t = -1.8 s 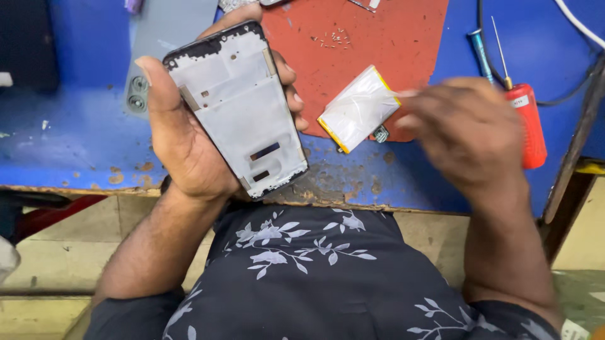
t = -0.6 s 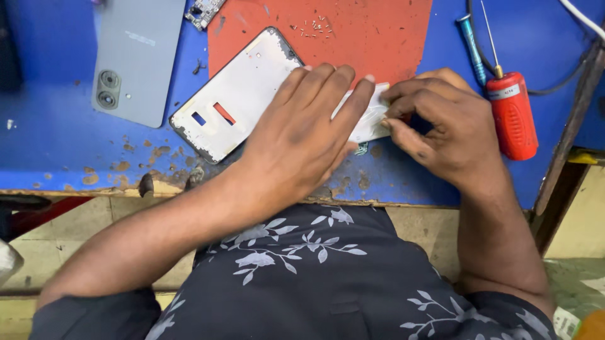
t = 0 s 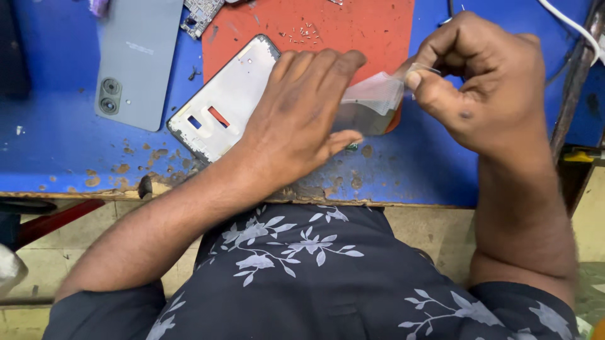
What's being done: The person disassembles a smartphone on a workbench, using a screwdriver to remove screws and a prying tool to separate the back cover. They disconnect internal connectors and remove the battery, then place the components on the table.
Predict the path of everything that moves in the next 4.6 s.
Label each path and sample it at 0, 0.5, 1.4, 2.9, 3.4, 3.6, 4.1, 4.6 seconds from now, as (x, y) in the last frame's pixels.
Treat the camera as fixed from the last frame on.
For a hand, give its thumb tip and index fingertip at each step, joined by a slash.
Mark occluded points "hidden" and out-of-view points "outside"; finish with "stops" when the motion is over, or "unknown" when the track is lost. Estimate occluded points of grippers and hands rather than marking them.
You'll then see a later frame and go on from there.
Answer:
white phone battery with yellow edges: (364, 111) (372, 108) (375, 90) (372, 88) (370, 91) (371, 93) (359, 109) (367, 114)
left hand: (357, 142)/(359, 56) (374, 66)/(361, 61) (346, 101)/(373, 70) (340, 108)/(349, 94) (332, 111)/(331, 102) (332, 121)/(333, 107) (326, 148)/(329, 126) (340, 149)/(332, 136)
right hand: (416, 68)/(427, 69) (423, 55)/(435, 58) (391, 96)/(399, 94) (368, 127)/(373, 122) (373, 137)/(373, 123) (373, 138)/(374, 124) (371, 144)/(374, 137) (383, 147)/(389, 141)

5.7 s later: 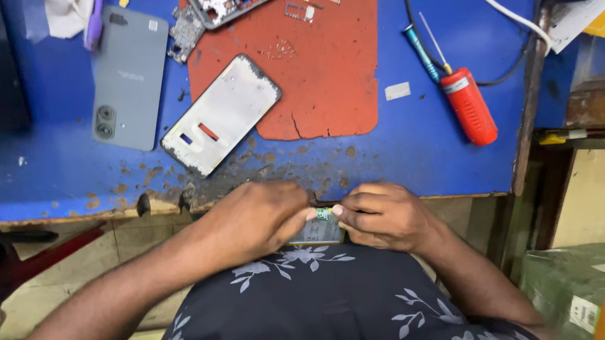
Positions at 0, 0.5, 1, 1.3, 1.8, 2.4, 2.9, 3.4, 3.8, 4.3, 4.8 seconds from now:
white phone battery with yellow edges: (319, 229) (318, 223) (333, 192) (332, 171) (335, 117) (334, 113) (346, 107) (330, 106) stops
teal precision screwdriver: (422, 53) (422, 53) (422, 53) (422, 53) (422, 53) (405, 34) (450, 5) (388, 106) (362, 115) (348, 137) (366, 134)
left hand: (310, 217)/(299, 211) (317, 212)/(312, 206) (320, 175)/(315, 168) (313, 144)/(323, 138) (331, 114)/(317, 115) (303, 119)/(294, 88) (332, 143)/(338, 83) (320, 161)/(322, 137) (315, 164)/(319, 138) stops
right hand: (342, 225)/(340, 213) (342, 213)/(343, 192) (365, 173)/(352, 166) (395, 134)/(387, 111) (363, 133)/(356, 117) (388, 79)/(393, 56) (439, 27)/(451, 10) (370, 112)/(372, 102) (358, 111)/(368, 106) (348, 123)/(359, 118) (358, 131)/(370, 134)

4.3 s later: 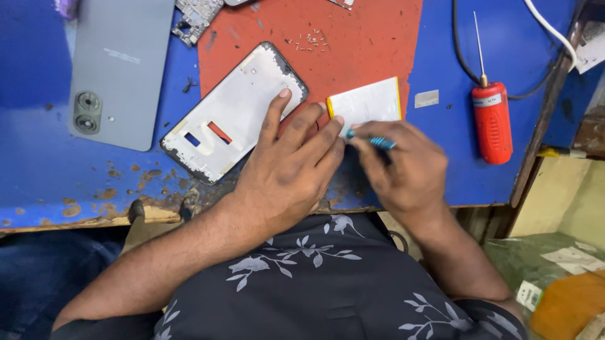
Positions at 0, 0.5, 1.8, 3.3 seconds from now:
phone display panel with silver metal back: (233, 111) (233, 111) (233, 111) (246, 124)
teal precision screwdriver: (374, 141) (397, 140) (373, 103) (446, 84)
left hand: (328, 164)/(335, 139) (326, 166)/(338, 135) (327, 168)/(337, 140) (239, 116)/(221, 70)
right hand: (372, 122)/(386, 119) (381, 132)/(395, 137) (354, 102)/(366, 94) unknown

